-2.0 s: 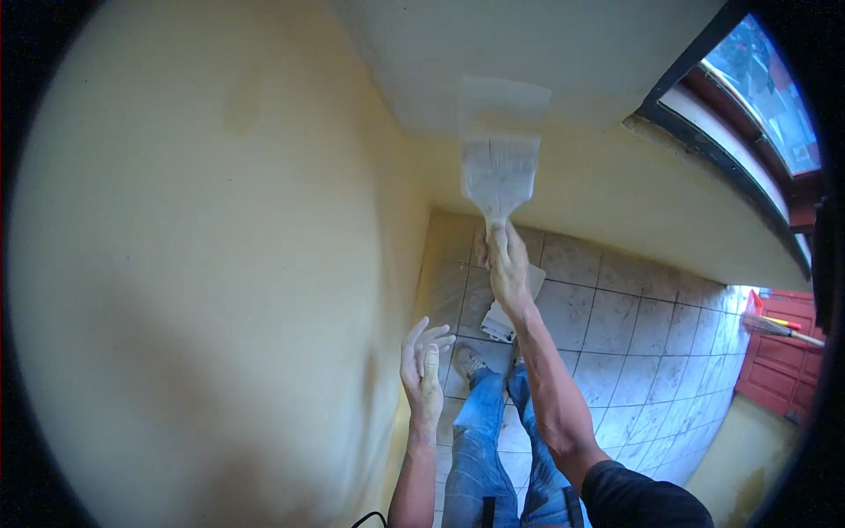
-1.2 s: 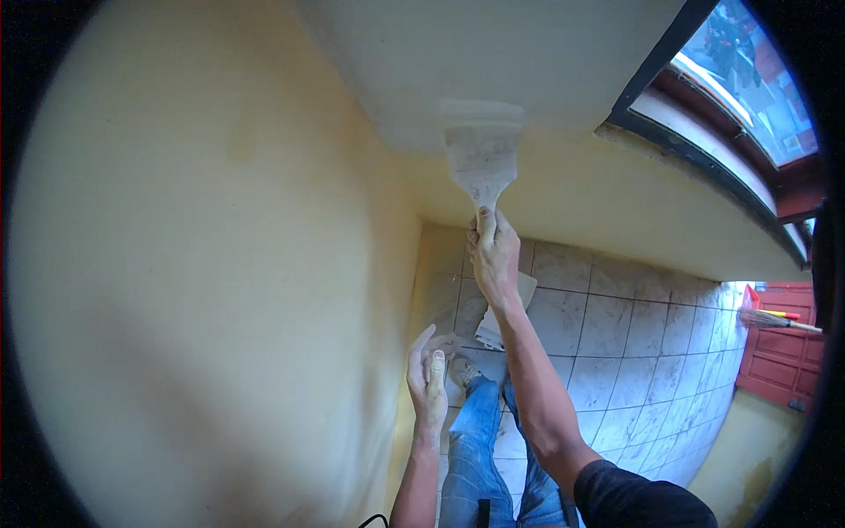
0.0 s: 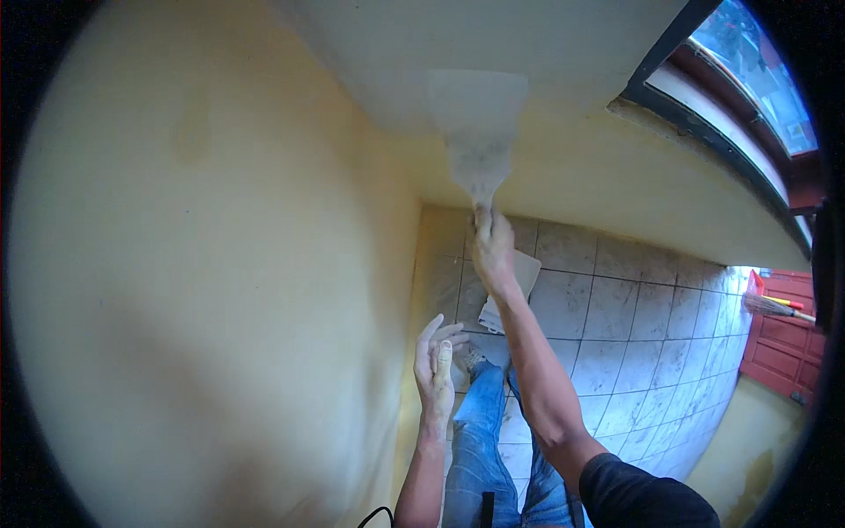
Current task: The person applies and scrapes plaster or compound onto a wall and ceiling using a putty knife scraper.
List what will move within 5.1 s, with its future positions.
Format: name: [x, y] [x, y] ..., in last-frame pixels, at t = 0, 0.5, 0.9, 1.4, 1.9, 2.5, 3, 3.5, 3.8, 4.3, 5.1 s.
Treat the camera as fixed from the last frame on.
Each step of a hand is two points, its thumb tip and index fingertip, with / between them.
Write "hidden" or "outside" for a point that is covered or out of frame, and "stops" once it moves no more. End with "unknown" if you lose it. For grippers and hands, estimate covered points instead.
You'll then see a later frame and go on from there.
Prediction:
wide white paintbrush: [481, 174] [481, 173] [476, 123] [482, 218] [500, 101] [505, 160] [520, 180] [520, 192] [552, 160] [513, 197] [506, 182]
left hand: [447, 339]/[441, 316] [433, 342]/[428, 318] [428, 343]/[422, 318] [434, 343]/[429, 319] [436, 339]/[432, 314] [436, 337]/[431, 314] [445, 335]/[439, 310] [467, 332]/[458, 307] [477, 325]/[470, 300] [492, 317]/[477, 293] [489, 304]/[464, 279]
right hand: [479, 210]/[470, 225] [480, 199]/[464, 213] [469, 178]/[452, 197] [477, 235]/[465, 248] [490, 170]/[467, 191] [497, 196]/[486, 213] [525, 206]/[511, 229] [525, 215]/[511, 236] [551, 204]/[527, 228] [513, 222]/[494, 237] [510, 223]/[498, 232]

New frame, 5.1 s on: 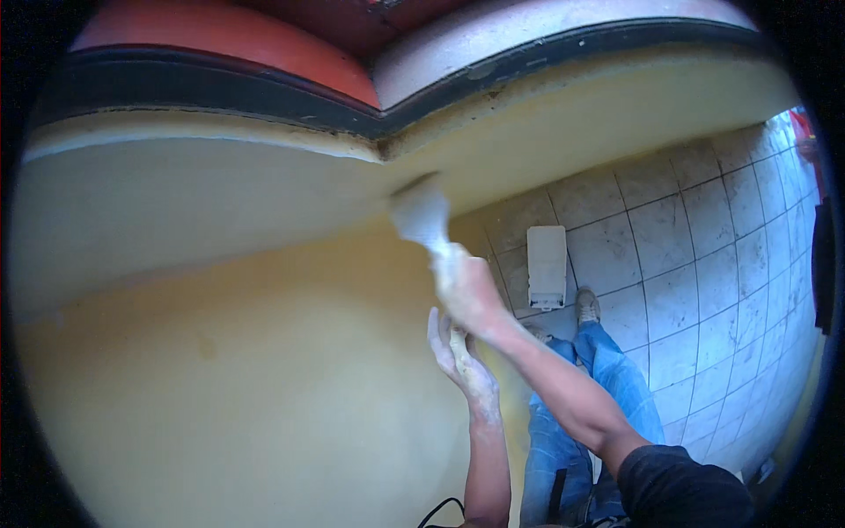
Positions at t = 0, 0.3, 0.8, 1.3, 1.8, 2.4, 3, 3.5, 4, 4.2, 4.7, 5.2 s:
wide white paintbrush: [426, 223] [344, 256] [433, 240] [305, 283] [442, 228] [497, 239] [562, 284] [562, 249] [558, 252] [558, 249] [577, 248] [581, 240]
left hand: [455, 330]/[437, 312] [444, 334]/[426, 319] [443, 330]/[422, 316] [434, 334]/[420, 316] [431, 332]/[424, 317] [430, 337]/[413, 319] [539, 333]/[527, 321] [573, 320]/[559, 309] [567, 314]/[553, 305] [567, 317]/[554, 308] stops
right hand: [442, 258]/[444, 265] [383, 294]/[399, 297] [440, 267]/[434, 285] [341, 324]/[353, 348] [444, 251]/[432, 267] [493, 251]/[485, 266] [575, 289]/[579, 285] [563, 246]/[569, 236] [560, 248]/[565, 239] [565, 242]/[572, 238] [596, 239]/[598, 245] [599, 233]/[602, 238]

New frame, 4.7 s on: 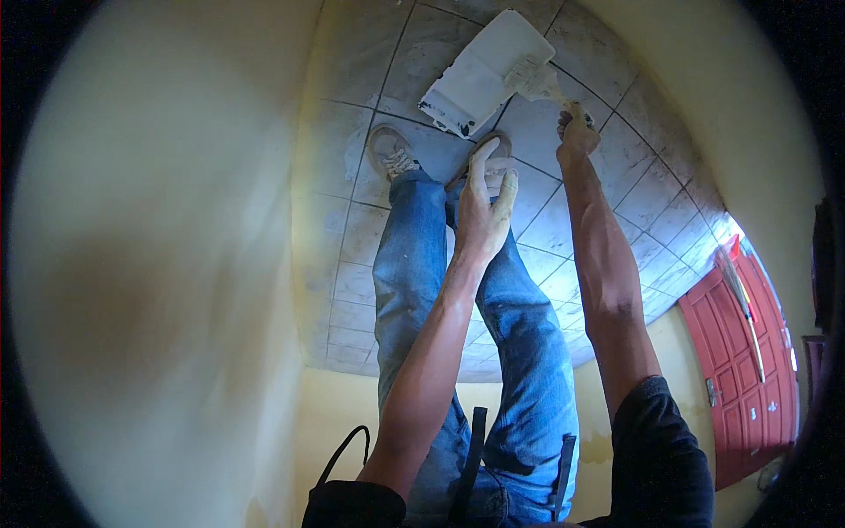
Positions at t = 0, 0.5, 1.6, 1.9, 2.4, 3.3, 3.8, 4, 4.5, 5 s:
wide white paintbrush: [539, 83] [554, 82] [570, 81] [588, 74] [793, 155] hidden hidden hidden hidden hidden
left hand: [514, 175]/[496, 143] [517, 172]/[501, 142] [525, 175]/[508, 143] [524, 171]/[506, 136] [471, 195]/[455, 152] [284, 331]/[295, 186] [165, 286]/[209, 112] [214, 295]/[244, 117] [200, 270]/[226, 126] [152, 308]/[222, 47]
right hand: [575, 99]/[570, 107] [586, 98]/[580, 105] [595, 94]/[587, 107] [622, 109]/[614, 108] [775, 256]/[799, 251] [749, 193]/[712, 122] unknown

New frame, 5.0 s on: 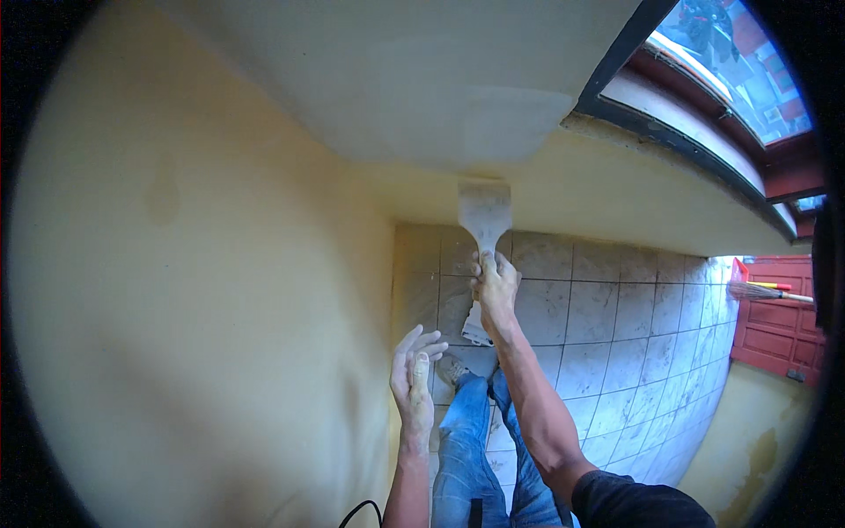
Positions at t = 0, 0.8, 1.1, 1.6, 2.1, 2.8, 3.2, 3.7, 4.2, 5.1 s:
wide white paintbrush: [486, 222] [479, 234] [502, 146] [505, 209] [492, 235] [485, 232] [579, 191] [645, 227] [552, 211] [516, 198]
left hand: [422, 351]/[420, 327] [429, 351]/[427, 326] [430, 354]/[428, 331] [429, 361]/[427, 337] [437, 356]/[436, 331] [435, 351]/[434, 326] [433, 353]/[432, 327] [437, 350]/[434, 326] [424, 350]/[393, 321] [508, 356]/[465, 315]
right hand: [489, 245]/[474, 254] [487, 268]/[477, 279] [502, 214]/[487, 218] [506, 261]/[489, 271] [498, 272]/[487, 282] [493, 272]/[486, 276] [595, 228]/[599, 225] [619, 269]/[623, 257] [569, 267]/[574, 236] [517, 267]/[524, 234]

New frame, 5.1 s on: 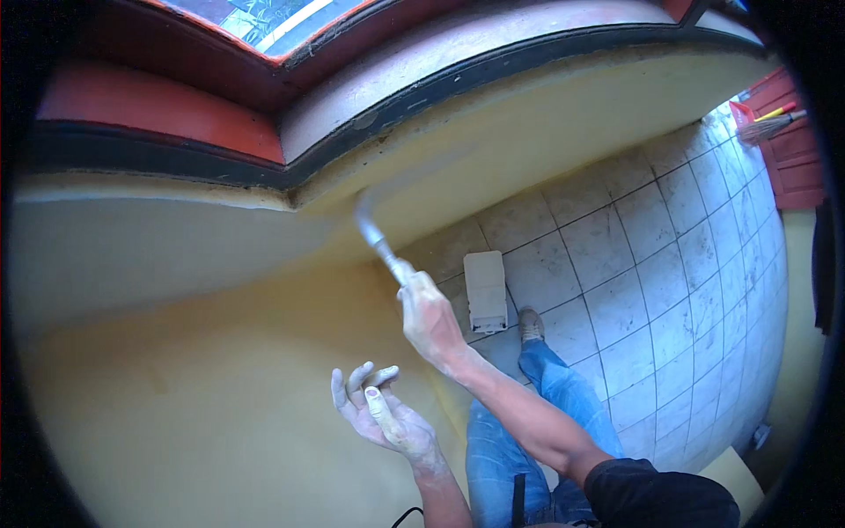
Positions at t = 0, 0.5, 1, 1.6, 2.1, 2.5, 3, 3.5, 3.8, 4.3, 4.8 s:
wide white paintbrush: [376, 239] [583, 189] [635, 403] outside [405, 254] [531, 295] [501, 322] [484, 274] [494, 265] [500, 268] [516, 269]
left hand: [371, 390]/[336, 369] [359, 410]/[333, 382] [212, 470]/[176, 427] unknown
right hand: [408, 294]/[403, 262] [587, 250]/[579, 238] [626, 453]/[606, 435] outside [524, 328]/[490, 295] [566, 299]/[560, 286] [523, 331]/[526, 321] [489, 276]/[492, 268] [490, 269]/[491, 260] [511, 260]/[515, 260] [529, 265]/[531, 268]

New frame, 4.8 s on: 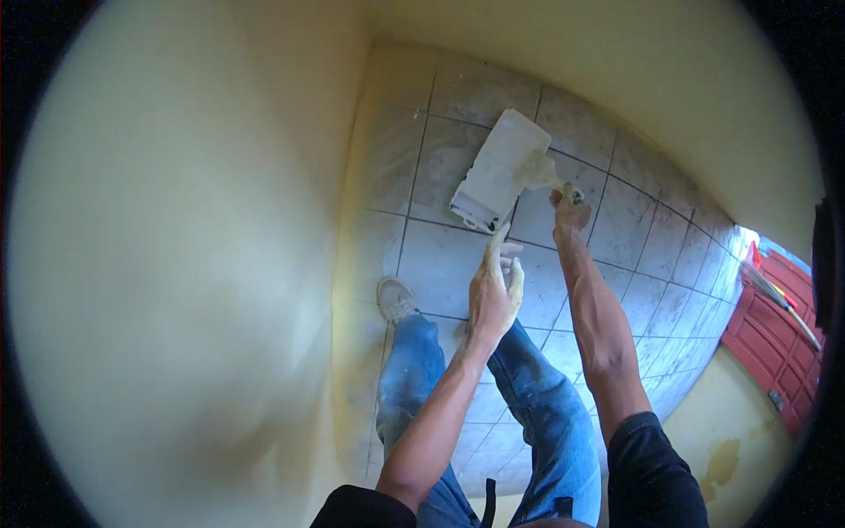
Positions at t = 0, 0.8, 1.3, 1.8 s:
wide white paintbrush: [543, 174] [593, 13] hidden outside
left hand: [517, 264]/[504, 226] [492, 245]/[474, 214] [493, 242]/[475, 210] [467, 238]/[444, 206]
right hand: [565, 182]/[561, 187] [580, 88]/[565, 73] unknown

